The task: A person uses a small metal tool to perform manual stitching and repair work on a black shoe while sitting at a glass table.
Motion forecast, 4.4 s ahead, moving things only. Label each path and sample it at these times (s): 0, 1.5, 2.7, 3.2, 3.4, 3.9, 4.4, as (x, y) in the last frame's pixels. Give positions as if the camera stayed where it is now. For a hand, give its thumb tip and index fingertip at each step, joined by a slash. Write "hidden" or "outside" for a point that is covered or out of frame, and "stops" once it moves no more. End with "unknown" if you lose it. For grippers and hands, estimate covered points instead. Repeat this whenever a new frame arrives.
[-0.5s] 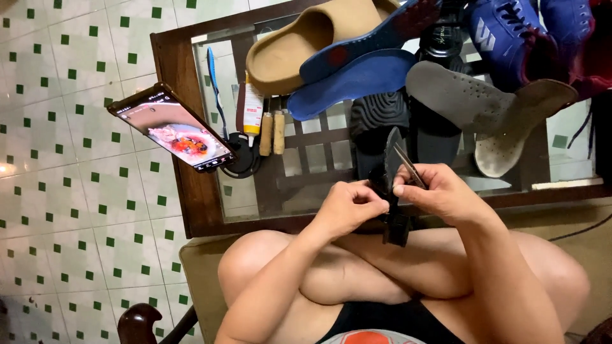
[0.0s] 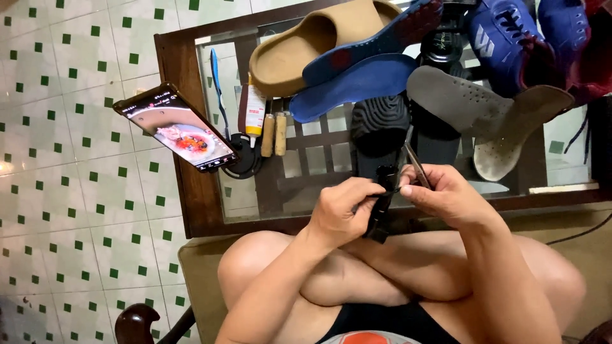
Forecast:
black shoe: (390, 186) (392, 179) (400, 180) stops
small metal snips: (417, 166) (423, 179) (427, 174) (426, 170) (428, 167) (425, 169) (418, 170)
left hand: (370, 194)/(383, 190) (373, 198)/(389, 196) (388, 201)/(385, 202) (391, 200)/(382, 207) (391, 207)/(381, 212) (397, 195)/(391, 212) (389, 190)/(390, 212)

